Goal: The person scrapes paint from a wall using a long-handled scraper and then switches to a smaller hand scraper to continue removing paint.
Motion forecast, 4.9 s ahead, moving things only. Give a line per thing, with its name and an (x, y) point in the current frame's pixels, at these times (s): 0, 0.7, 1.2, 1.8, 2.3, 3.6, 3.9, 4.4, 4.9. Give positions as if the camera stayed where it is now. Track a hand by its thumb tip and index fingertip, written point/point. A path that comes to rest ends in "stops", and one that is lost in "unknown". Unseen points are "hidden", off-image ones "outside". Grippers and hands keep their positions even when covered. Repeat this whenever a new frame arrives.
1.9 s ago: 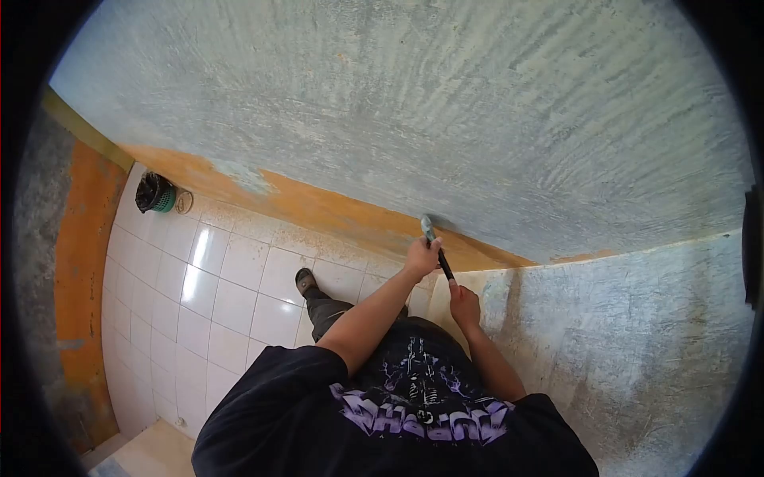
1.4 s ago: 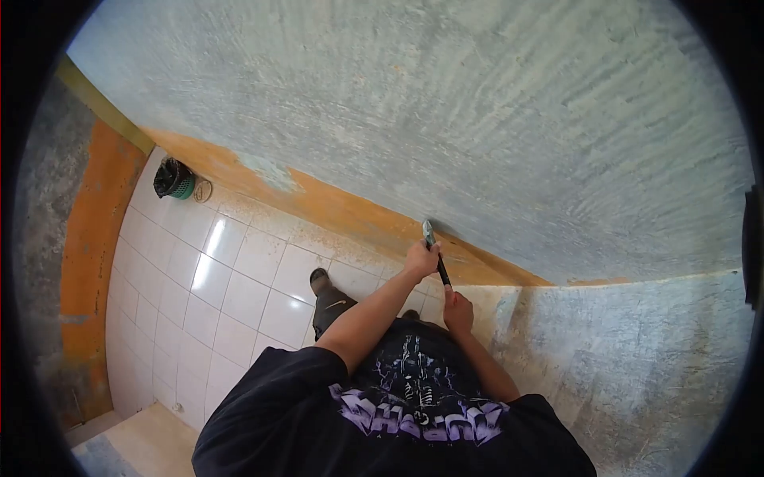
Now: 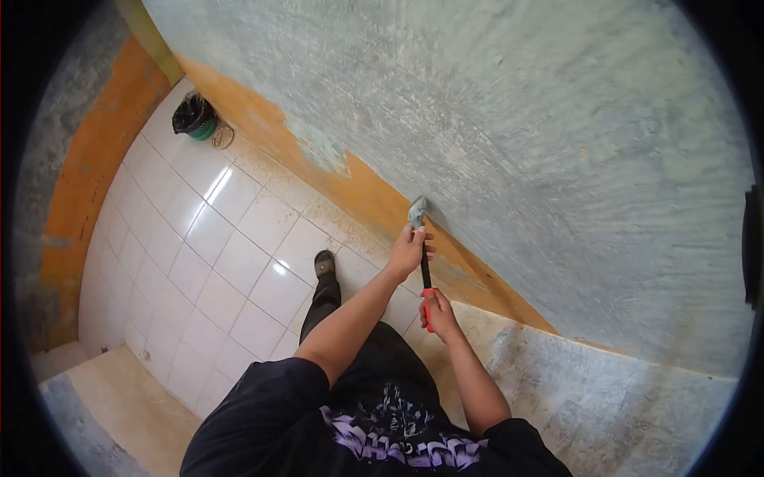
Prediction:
long-handled scraper with grey head and black-orange handle: (424, 262) (437, 270) (428, 264) (424, 261) (388, 217) (413, 243) (412, 244) (396, 231) (380, 213)
left hand: (422, 226)/(425, 227) (433, 236)/(439, 241) (428, 232)/(430, 238) (424, 228)/(424, 234) (378, 185)/(384, 192) (405, 209)/(411, 219) (403, 208)/(409, 218) (385, 196)/(390, 204) (368, 180)/(376, 191)
right hand: (427, 293)/(422, 296) (444, 296)/(435, 311) (435, 293)/(425, 310) (428, 289)/(419, 304) (400, 252)/(394, 268) (426, 283)/(419, 296) (425, 282)/(417, 295) (407, 266)/(401, 280) (394, 255)/(388, 267)

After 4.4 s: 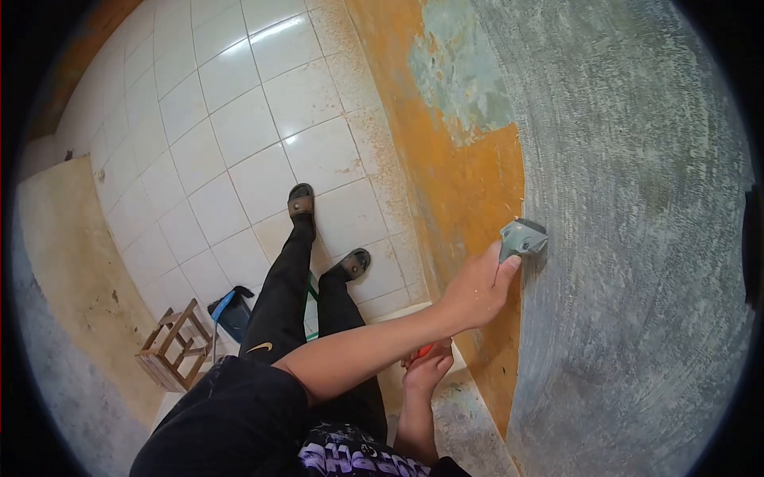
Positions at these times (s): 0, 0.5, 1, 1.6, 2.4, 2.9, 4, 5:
long-handled scraper with grey head and black-orange handle: (476, 296) (481, 263) (488, 252) (483, 293) (475, 193) (477, 299) (487, 349) (475, 314)
left hand: (515, 257)/(505, 261) (519, 220)/(506, 231) (526, 205)/(515, 217) (521, 252)/(510, 261) (504, 129)/(494, 151) (515, 263)/(506, 271) (516, 289)/(523, 322) (511, 248)/(519, 285)
right hand: (450, 337)/(427, 340) (447, 319)/(429, 327) (460, 305)/(432, 314) (448, 337)/(429, 343) (450, 256)/(419, 272) (444, 340)/(420, 345) (448, 395)/(458, 382) (433, 364)/(446, 353)

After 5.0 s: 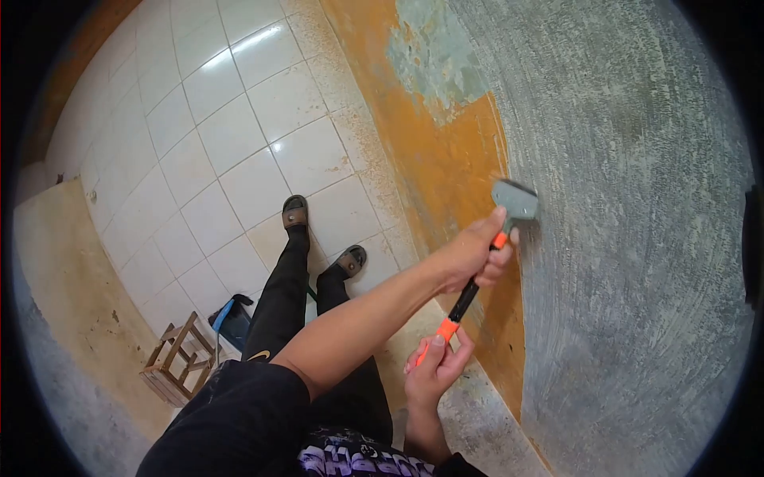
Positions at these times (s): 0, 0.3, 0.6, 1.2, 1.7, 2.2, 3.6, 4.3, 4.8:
long-handled scraper with grey head and black-orange handle: (474, 280) (467, 257) (477, 294) (471, 268) (470, 262) (475, 281) (470, 279) (473, 262) (464, 226)
left hand: (501, 209)/(514, 245) (491, 181)/(506, 217) (505, 224)/(517, 261) (500, 198)/(512, 237) (500, 184)/(515, 226) (506, 210)/(516, 249) (506, 206)/(516, 247) (499, 185)/(511, 224) (488, 145)/(505, 186)
right hand: (437, 337)/(450, 326) (430, 315)/(443, 305) (433, 348)/(447, 337) (429, 326)/(441, 315) (429, 321)/(441, 311) (432, 338)/(441, 327) (420, 331)/(431, 324) (434, 322)/(441, 313) (429, 288)/(437, 280)

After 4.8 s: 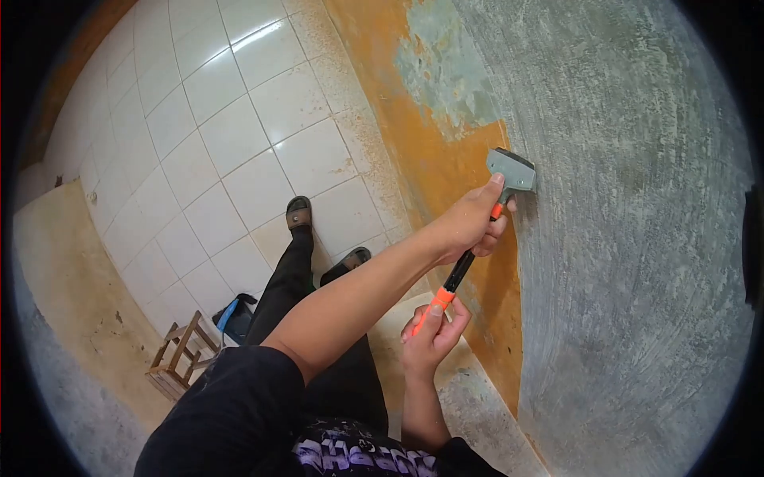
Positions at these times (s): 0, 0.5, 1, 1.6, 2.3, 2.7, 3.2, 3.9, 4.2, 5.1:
long-handled scraper with grey head and black-orange handle: (472, 249) (469, 293) (472, 291) (485, 274) (475, 257) (479, 269) (479, 270) (480, 288) (481, 285) (479, 245)
left hand: (497, 175)/(511, 213) (499, 222)/(506, 250) (493, 216)/(505, 251) (511, 209)/(512, 249) (505, 183)/(506, 227) (510, 197)/(509, 242) (507, 202)/(507, 243) (508, 223)/(508, 262) (506, 223)/(508, 261) (502, 173)/(507, 215)
right hand: (438, 304)/(445, 295) (451, 351)/(432, 330) (455, 340)/(445, 316) (452, 321)/(456, 301) (443, 300)/(451, 282) (444, 313)/(451, 294) (442, 313)/(449, 296) (450, 327)/(453, 310) (450, 324)/(452, 310) (447, 294)/(448, 280)

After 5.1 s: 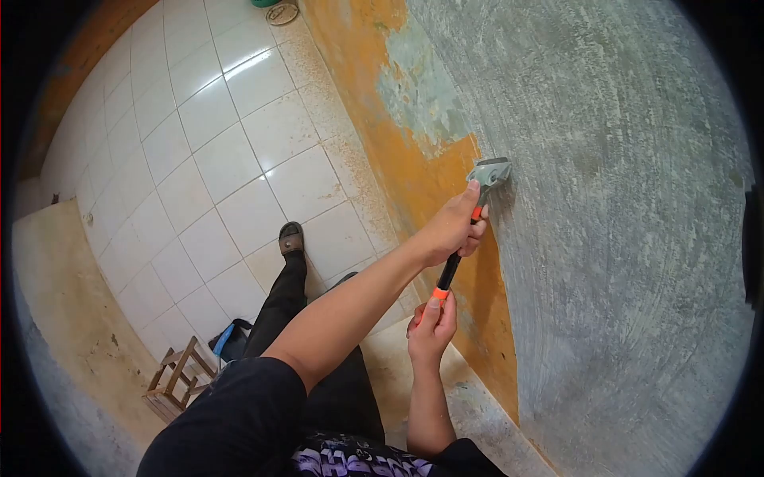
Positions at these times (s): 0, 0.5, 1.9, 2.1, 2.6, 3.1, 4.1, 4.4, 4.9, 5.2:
long-handled scraper with grey head and black-orange handle: (460, 248) (447, 237) (444, 211) (437, 202) (427, 171) (435, 203) (433, 200) (423, 168) (419, 165) (424, 180)
left hand: (474, 179)/(483, 219) (468, 160)/(475, 200) (457, 134)/(466, 176) (452, 125)/(460, 169) (440, 93)/(450, 134) (456, 121)/(464, 164) (451, 122)/(459, 164) (435, 91)/(448, 132) (435, 87)/(444, 128) (443, 104)/(449, 146)
right hand: (433, 298)/(434, 286) (417, 282)/(420, 272) (418, 264)/(423, 256) (406, 252)/(412, 245) (402, 227)/(407, 218) (407, 252)/(410, 242) (403, 253)/(410, 245) (395, 226)/(403, 217) (391, 218)/(399, 211) (392, 233)/(399, 226)

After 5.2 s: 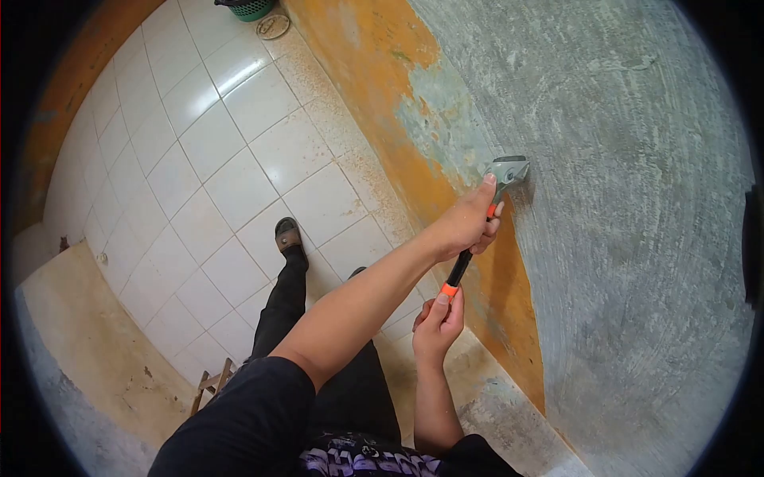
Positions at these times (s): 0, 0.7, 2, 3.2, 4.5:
long-handled scraper with grey head and black-orange handle: (470, 246) (445, 184) (442, 173) (433, 165) (425, 160)
left hand: (490, 173)/(494, 214) (456, 103)/(469, 144) (449, 89)/(463, 134) (446, 79)/(457, 123) (439, 75)/(452, 118)
right hand: (443, 293)/(445, 279) (423, 240)/(426, 228) (421, 229)/(426, 219) (407, 222)/(414, 211) (401, 215)/(407, 206)

